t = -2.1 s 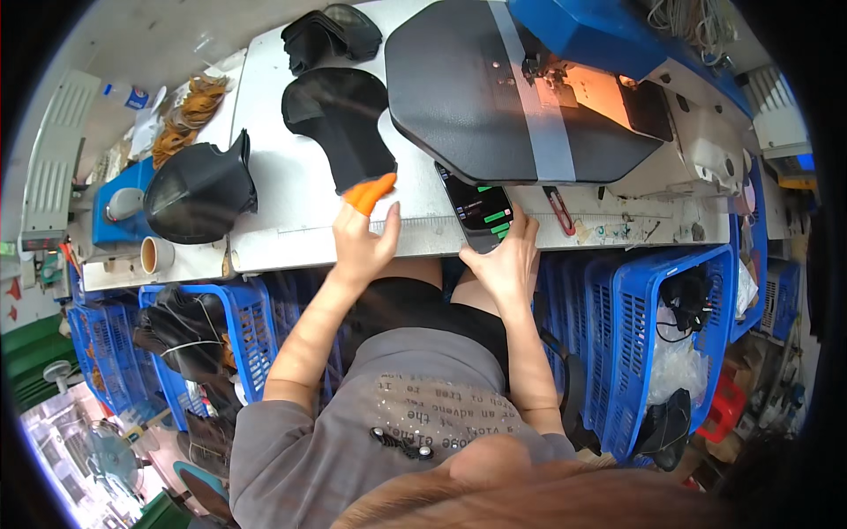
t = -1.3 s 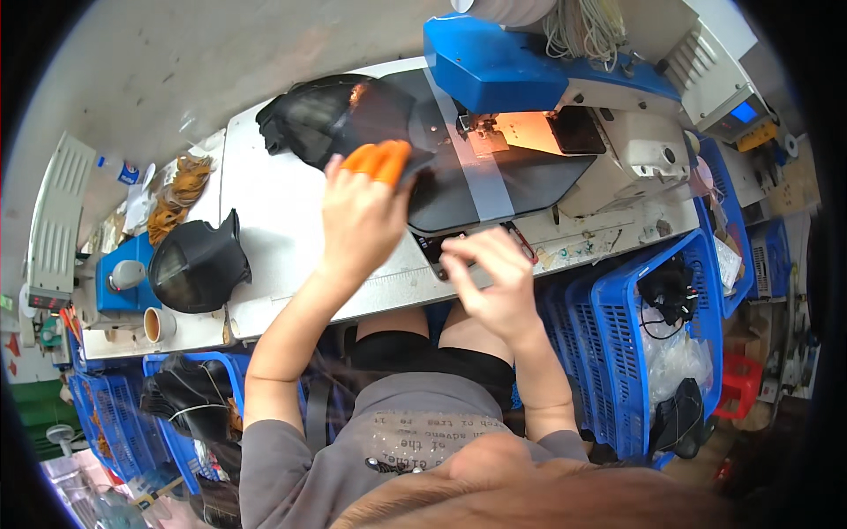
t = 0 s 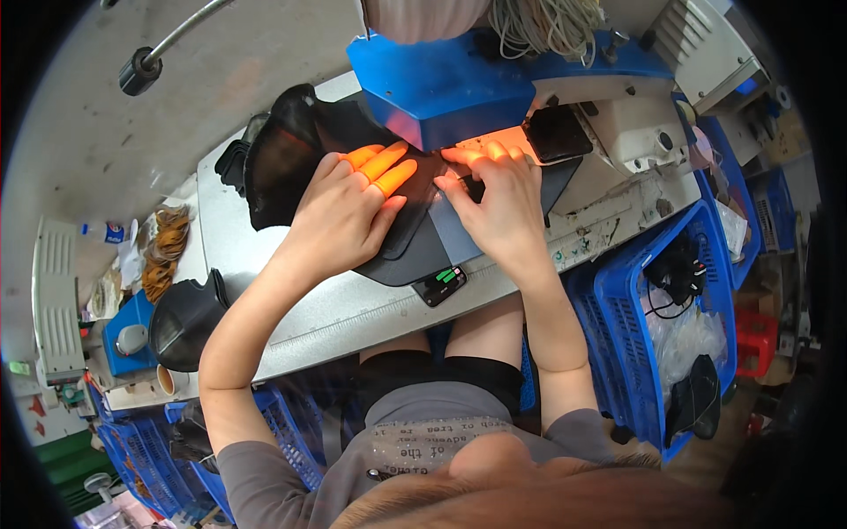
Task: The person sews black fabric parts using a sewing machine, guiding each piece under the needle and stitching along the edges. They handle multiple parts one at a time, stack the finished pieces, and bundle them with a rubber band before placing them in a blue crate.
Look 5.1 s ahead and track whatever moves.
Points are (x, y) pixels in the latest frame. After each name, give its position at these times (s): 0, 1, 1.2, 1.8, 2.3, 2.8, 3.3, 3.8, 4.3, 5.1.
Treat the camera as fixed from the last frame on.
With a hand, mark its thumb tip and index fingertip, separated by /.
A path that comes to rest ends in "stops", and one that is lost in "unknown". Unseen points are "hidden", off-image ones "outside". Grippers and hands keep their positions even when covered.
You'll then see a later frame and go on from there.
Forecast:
black fabric shoe piece: (324, 159) (324, 139) (320, 142) (341, 197) (332, 170) (326, 164) (345, 220) (331, 224) (309, 251) (152, 259)
left hand: (401, 202)/(402, 166) (383, 188)/(403, 154) (384, 190)/(396, 155) (396, 206)/(403, 172) (379, 192)/(384, 171) (394, 174)/(391, 151) (412, 190)/(392, 208) (404, 227)/(377, 198) (354, 283)/(360, 244) (172, 282)/(157, 271)
right hand: (444, 182)/(455, 158) (485, 199)/(483, 189) (484, 198)/(484, 190) (478, 198)/(478, 193) (477, 201)/(478, 193) unknown

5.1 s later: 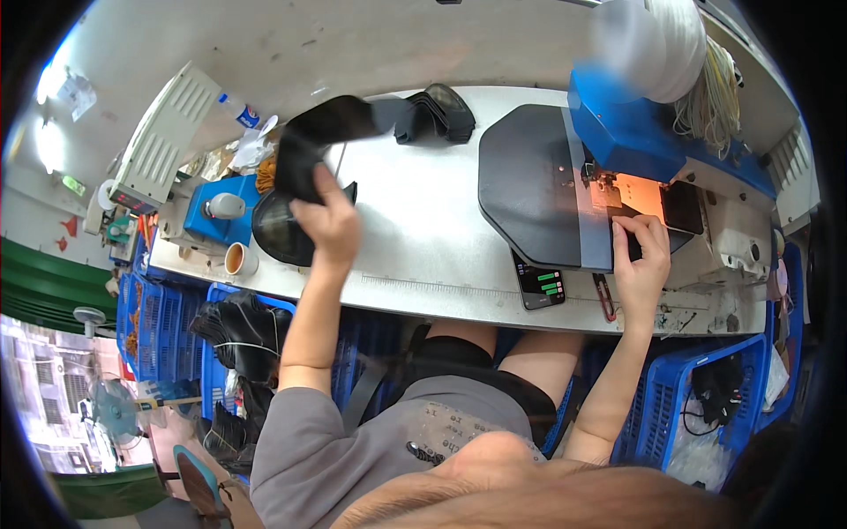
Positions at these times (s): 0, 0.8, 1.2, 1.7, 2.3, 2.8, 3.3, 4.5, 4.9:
black fabric shoe piece: (315, 139) (290, 217) (290, 217) hidden hidden hidden hidden hidden hidden
small stack of black fabric pieces: (434, 116) (435, 115) (429, 175) (440, 203) stops
black fabric shoe piece: hidden hidden (427, 156) (425, 98) (502, 161) (510, 128) (512, 121) (516, 128) (508, 171)
left hand: (331, 164)/(316, 150) (413, 115)/(422, 87) (421, 179)/(415, 163) (469, 142)/(461, 131) (558, 225)/(571, 197) (556, 197)/(570, 178) (550, 188)/(569, 174) (551, 180)/(561, 166) (560, 196)/(570, 176)
right hand: (620, 228)/(621, 223) (616, 226)/(617, 220) (617, 229)/(620, 225) (616, 227)/(617, 224) (594, 218)/(606, 210) (592, 200)/(601, 194) (595, 204)/(605, 194) (615, 230)/(618, 222) (614, 228)/(617, 223)

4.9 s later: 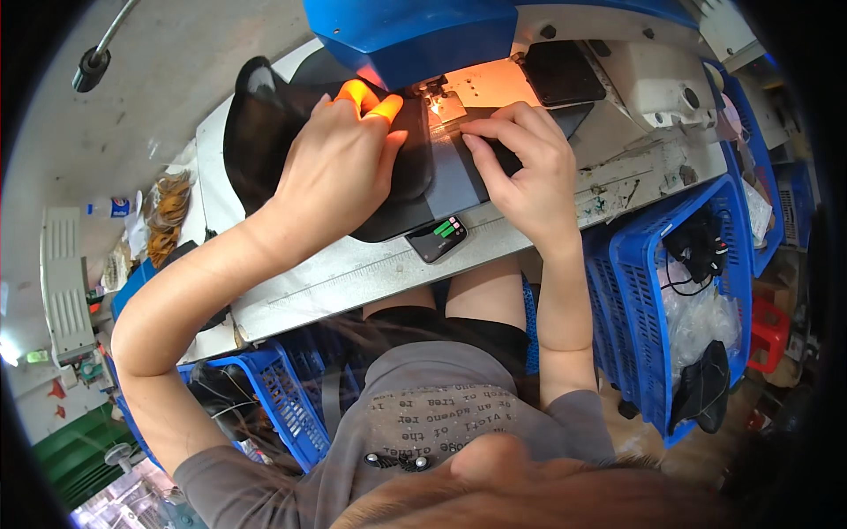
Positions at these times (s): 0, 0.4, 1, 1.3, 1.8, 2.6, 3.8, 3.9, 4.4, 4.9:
black fabric shoe piece: (304, 152) (311, 147) (296, 139) (302, 175) (296, 174) (101, 280) (178, 306) (178, 306) hidden hidden
black fabric shoe piece: hidden hidden hidden hidden hidden hidden (284, 133) (300, 134) (297, 121) (293, 99)
left hand: (386, 138)/(389, 106) (363, 158)/(393, 123) (363, 127)/(372, 94) (379, 134)/(367, 111) (373, 156)/(359, 117) (147, 277)/(128, 266) (363, 191)/(357, 169) (393, 194)/(389, 168) (389, 155)/(395, 117) (387, 143)/(394, 104)
right hand: (472, 141)/(473, 133) (470, 140)/(472, 137) (472, 141)/(473, 134) (471, 141)/(472, 133) (474, 140)/(472, 133) (483, 134)/(482, 126) (473, 142)/(473, 135) (466, 150)/(469, 139) (430, 121)/(450, 102) (434, 122)/(442, 103)

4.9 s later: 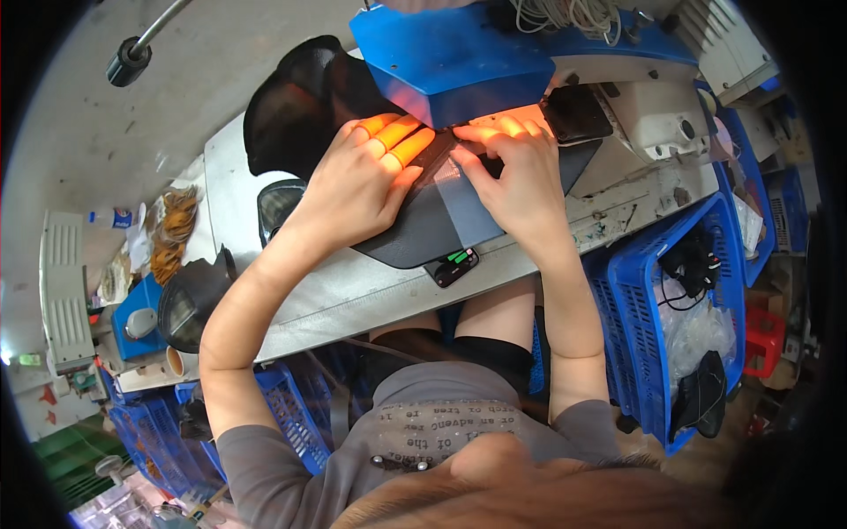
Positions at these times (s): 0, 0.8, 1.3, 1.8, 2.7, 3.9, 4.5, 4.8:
black fabric shoe piece: (324, 122) (326, 134) (346, 182) (345, 155) (347, 193) (162, 291) (193, 314) (193, 314)
black fabric shoe piece: hidden hidden hidden hidden hidden hidden (286, 202) (235, 180)
left hand: (414, 172)/(422, 134) (409, 165)/(408, 128) (407, 180)/(413, 146) (386, 167)/(416, 125) (432, 148)/(403, 136) (212, 296)/(189, 270) (288, 228)/(283, 217) (232, 192)/(225, 188)
right hand: (459, 154)/(465, 135) (512, 170)/(510, 160) stops

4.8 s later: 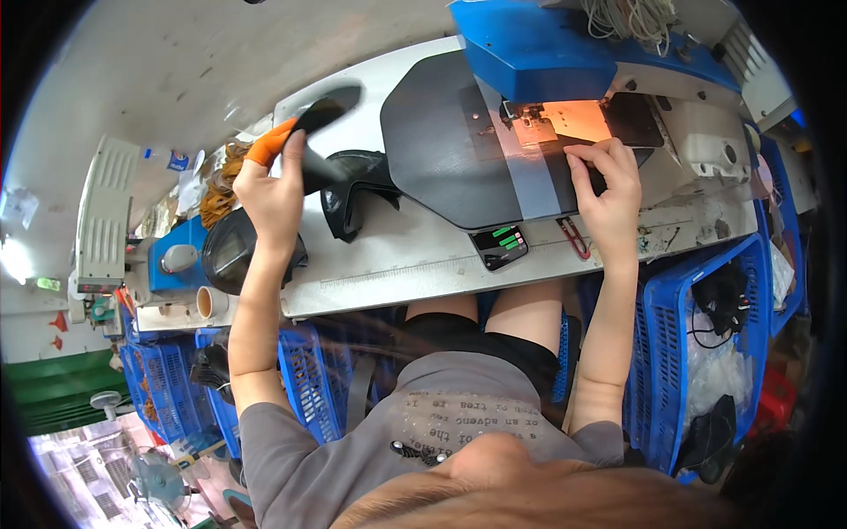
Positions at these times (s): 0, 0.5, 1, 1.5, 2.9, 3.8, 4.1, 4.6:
black fabric shoe piece: (312, 130) (408, 111) (411, 98) (410, 88) (428, 134) (418, 149) (409, 141) (387, 179)
left hand: (308, 139)/(302, 136) (481, 177)/(488, 155) (485, 161)/(496, 130) (476, 152)/(487, 125) (473, 150)/(483, 133) (487, 139)/(471, 111) (486, 132)/(456, 127) (430, 228)/(439, 164)
right hand: (570, 160)/(570, 153) (525, 162)/(538, 146) (524, 141)/(535, 125) (535, 146)/(540, 130) (566, 158)/(565, 152) stops

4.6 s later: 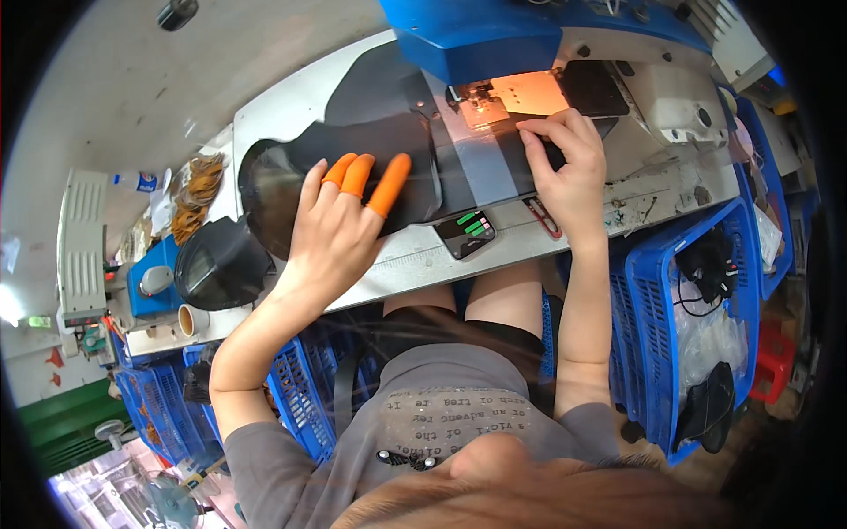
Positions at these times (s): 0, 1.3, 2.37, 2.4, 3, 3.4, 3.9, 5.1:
black fabric shoe piece: (337, 179) (174, 233) (261, 254) (261, 254) (261, 254) (260, 261) (224, 225) (238, 237)
large stack of black fabric pieces: (221, 263) (221, 263) (221, 263) (221, 263) (221, 263) (233, 271) (210, 228) (216, 236)
left hand: (389, 222)/(391, 157) (171, 232)/(174, 232) (326, 187)/(321, 174) (326, 186)/(321, 173) (306, 190)/(304, 169) (262, 300)/(206, 318) (217, 246)/(187, 243) (322, 188)/(314, 174)
right hand: (529, 135)/(528, 129) (540, 130)/(540, 124) (536, 134)/(535, 128) (536, 134)/(535, 128) (328, 280)/(309, 244) (311, 261)/(297, 227) (267, 255)/(266, 208) (374, 309)/(368, 294)

